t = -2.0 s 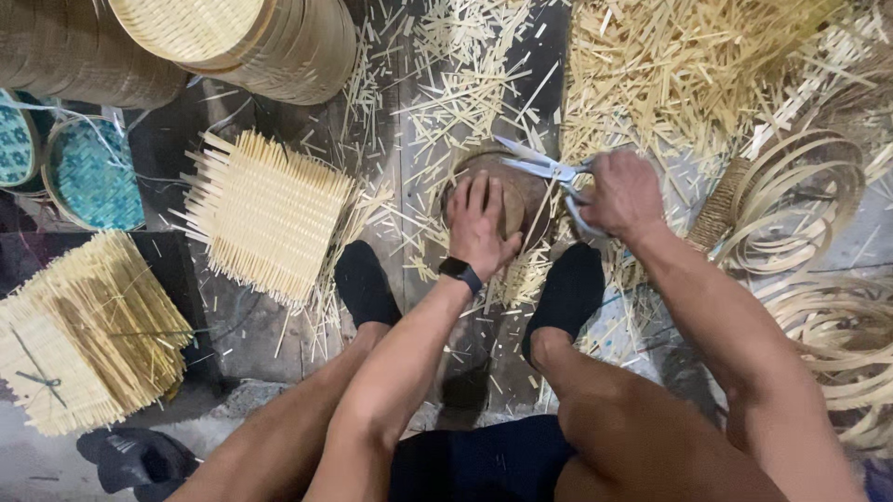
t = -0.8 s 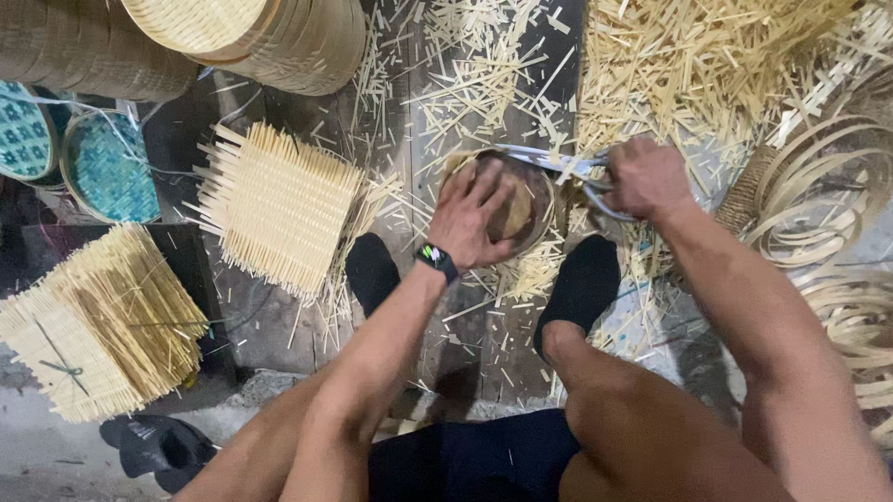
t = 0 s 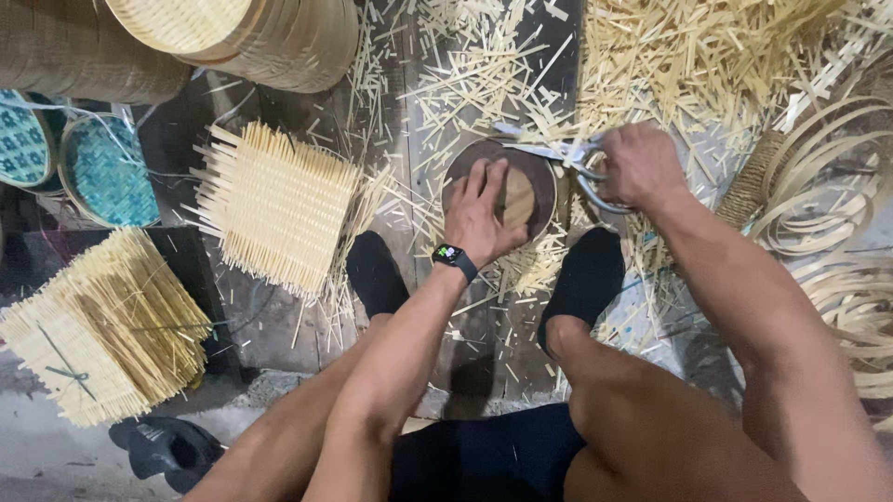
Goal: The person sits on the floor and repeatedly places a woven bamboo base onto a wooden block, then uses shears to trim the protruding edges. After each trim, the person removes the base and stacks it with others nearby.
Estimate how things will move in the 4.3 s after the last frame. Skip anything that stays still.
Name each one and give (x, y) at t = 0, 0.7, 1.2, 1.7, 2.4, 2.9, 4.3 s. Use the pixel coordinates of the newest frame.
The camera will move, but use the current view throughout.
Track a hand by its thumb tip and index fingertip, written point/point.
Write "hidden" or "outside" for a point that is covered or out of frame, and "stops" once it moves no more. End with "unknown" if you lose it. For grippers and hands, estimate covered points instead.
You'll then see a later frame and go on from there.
grey metal shears: (572, 156) (575, 159) (695, 122) (659, 116) stops
round wooden block: (502, 192) (503, 198) (515, 207) (515, 207) (513, 204) (512, 185) (665, 158)
round woven bamboo tray: (502, 197) (503, 200) (509, 202) (519, 210) (513, 204) (514, 191) (488, 203)
left hand: (522, 230)/(504, 158) (510, 247)/(519, 171) (510, 162)/(499, 126) (527, 151)/(526, 151) (463, 188)/(455, 189) (464, 196)/(476, 202) (475, 189)/(450, 170)
right hand: (597, 174)/(618, 150) (587, 182)/(624, 148) (675, 163)/(724, 137) (558, 201)/(566, 198) (563, 212)/(572, 213) (566, 219)/(571, 215) (636, 172)/(717, 122)

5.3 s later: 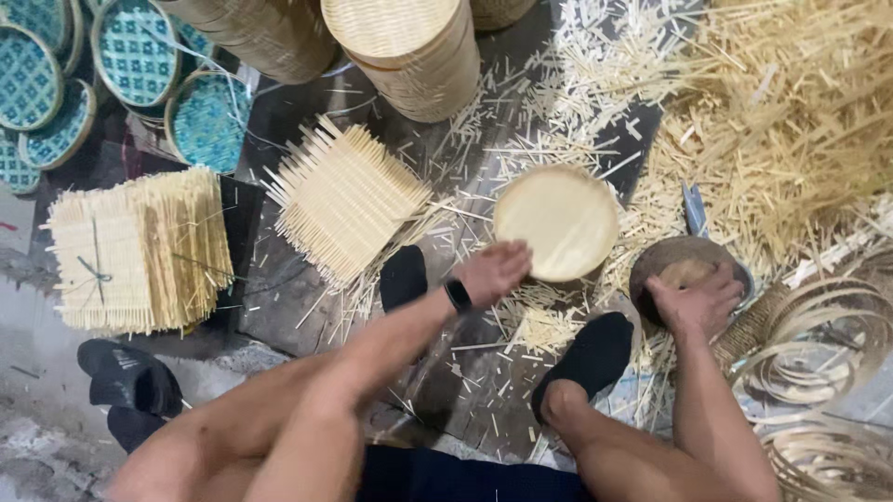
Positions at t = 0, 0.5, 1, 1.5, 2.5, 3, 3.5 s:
round wooden block: (685, 280) (685, 276) (686, 273) (683, 268) (542, 250) stops
round woven bamboo tray: (555, 223) outside outside outside (397, 20) (399, 21) (405, 25)
left hand: (513, 270)/(533, 258) (394, 50)/(412, 45) (385, 51)/(402, 54) (353, 12)/outside outside/(327, 9) (331, 12)/(325, 12) (316, 13)/(306, 13)
right hand: (651, 282)/(728, 263) (651, 278)/(729, 256) (651, 278)/(730, 254) (655, 257)/(727, 239) outside outside outside

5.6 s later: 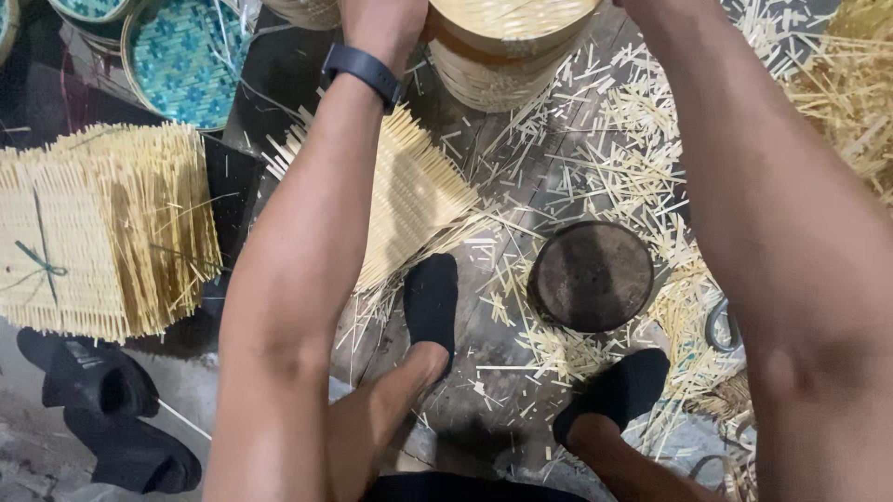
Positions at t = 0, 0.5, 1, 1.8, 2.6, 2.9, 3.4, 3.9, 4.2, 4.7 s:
round woven bamboo tray: (512, 11) (511, 13) (493, 25) stops
square woven bamboo mat: (399, 195) (399, 195) (399, 195) (370, 207) (622, 317) (604, 296) (603, 292) (621, 317) stops
thin bamboo ring: hidden hidden hidden hidden hidden hidden hidden (849, 454) (883, 464) outside
left hand: outside outside (421, 47)/(391, 25) (369, 218)/(369, 214) (560, 355)/(578, 345) (537, 293)/(526, 263) (522, 269)/(508, 256) (497, 250)/(460, 206) (638, 321)/(643, 288) (785, 418)/(778, 420)

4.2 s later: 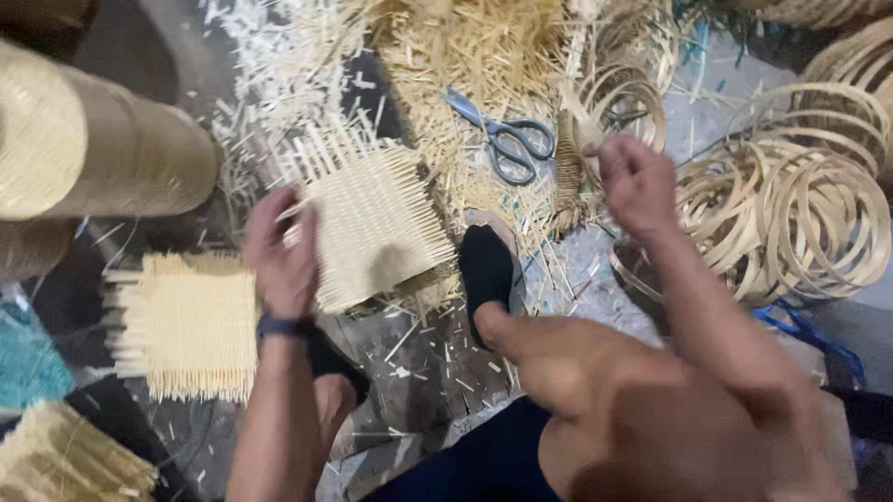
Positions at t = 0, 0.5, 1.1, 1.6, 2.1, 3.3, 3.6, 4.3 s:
thin bamboo ring: (593, 125) (383, 273) (379, 273) (354, 231) (340, 197) (374, 214) (372, 217) (384, 215)
left hand: (312, 208)/(293, 186) (328, 186)/(364, 187) (286, 190)/(338, 208) (269, 179)/(277, 205) (268, 196)/(272, 195) (324, 230)/(316, 230) (322, 230)/(317, 231) (350, 180)/(347, 174)
right hand: (608, 147)/(598, 162) (355, 209)/(340, 183) (322, 219)/(333, 185) (370, 142)/(396, 178) (394, 166)/(398, 160) (416, 186)/(419, 177) (414, 188)/(418, 179) (390, 273)/(357, 233)

